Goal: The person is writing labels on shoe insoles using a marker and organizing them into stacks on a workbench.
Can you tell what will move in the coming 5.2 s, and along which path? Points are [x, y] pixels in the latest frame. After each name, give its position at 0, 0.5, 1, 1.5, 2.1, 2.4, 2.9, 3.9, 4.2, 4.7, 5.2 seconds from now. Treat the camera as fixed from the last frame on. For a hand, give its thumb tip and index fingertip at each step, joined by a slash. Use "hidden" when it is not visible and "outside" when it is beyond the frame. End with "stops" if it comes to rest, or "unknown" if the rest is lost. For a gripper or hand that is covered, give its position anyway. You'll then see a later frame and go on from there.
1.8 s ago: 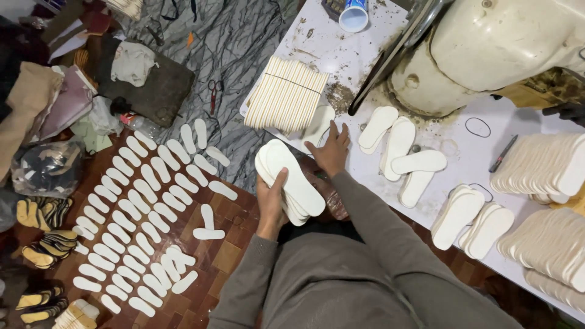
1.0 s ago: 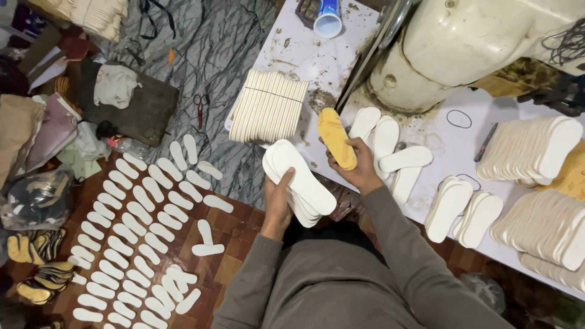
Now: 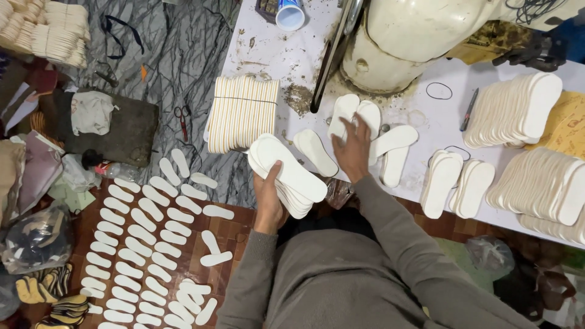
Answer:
thick stack of white insoles: [287, 174] [351, 169] [449, 185] [494, 183] [507, 193] [494, 185] [481, 184] [372, 177] [334, 180] [311, 175] [317, 166]
small stack of white insoles: [441, 184] [450, 177] [469, 178] [544, 187] [529, 178] [503, 184] hidden hidden hidden hidden hidden
small stack of white insoles: [472, 188] [472, 188] [472, 188] [472, 188] [472, 188] [472, 188] [475, 186] [452, 182] stops
small stack of yellow-backed white insoles: [368, 122] [368, 122] [368, 122] [368, 122] [368, 122] [368, 122] [368, 122] [368, 122] [368, 122] [367, 122] [398, 115]
left hand: [283, 155]/[266, 154] [356, 145]/[336, 139] [479, 168]/[443, 154] [515, 173]/[480, 160] [543, 171]/[499, 158] [523, 167]/[470, 156] [500, 164]/[453, 156] [373, 148]/[343, 152] [328, 152]/[312, 156] [299, 152]/[292, 154] [305, 143]/[298, 144]
right hand: [333, 136]/[341, 118] [441, 187]/[467, 181] [454, 192]/[478, 178] [550, 212]/[545, 184] [515, 209]/[534, 180] [510, 193]/[519, 177] [502, 201]/[513, 188] [417, 164]/[422, 150] [392, 154]/[387, 131] [362, 137]/[383, 112] [393, 121]/[413, 109]

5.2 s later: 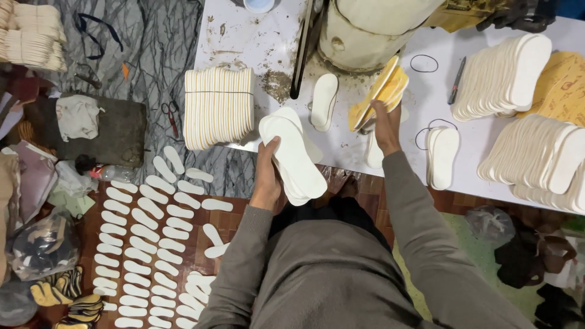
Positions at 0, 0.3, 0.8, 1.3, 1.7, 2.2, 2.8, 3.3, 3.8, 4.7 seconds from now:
thick stack of white insoles: [292, 156] [298, 152] [317, 139] [334, 136] [351, 146] [376, 144] [400, 146] [363, 137] [373, 140] [298, 165]
small stack of white insoles: [441, 157] [441, 157] [441, 157] [441, 157] [441, 157] [441, 157] [441, 157] [442, 150] [404, 129] hidden
small stack of yellow-backed white insoles: [380, 93] [379, 102] [324, 121] hidden hidden hidden hidden hidden hidden hidden
left hand: [276, 134]/[273, 135] [282, 128]/[280, 129] [318, 116]/[297, 119] [346, 138]/[307, 114] [363, 145]/[316, 118] [391, 140]/[347, 103] [411, 135]/[384, 120] [376, 120]/[342, 119] [391, 135]/[341, 132] [296, 150]/[267, 156]
right hand: [372, 100]/[394, 85] [401, 102]/[394, 84] [326, 146]/[335, 114] [371, 103]/[375, 103] [370, 112]/[376, 98] [382, 136]/[369, 119] [475, 145]/[449, 120] [430, 164]/[459, 146] [413, 148]/[432, 117] [318, 149]/[319, 126]

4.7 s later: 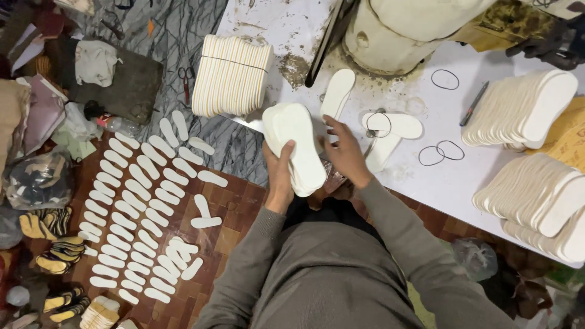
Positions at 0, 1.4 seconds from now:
thick stack of white insoles: [294, 148] [262, 144]
left hand: [295, 131]/[267, 133] [255, 122]/[241, 133]
right hand: [318, 138]/[325, 116] [304, 112]/[309, 99]

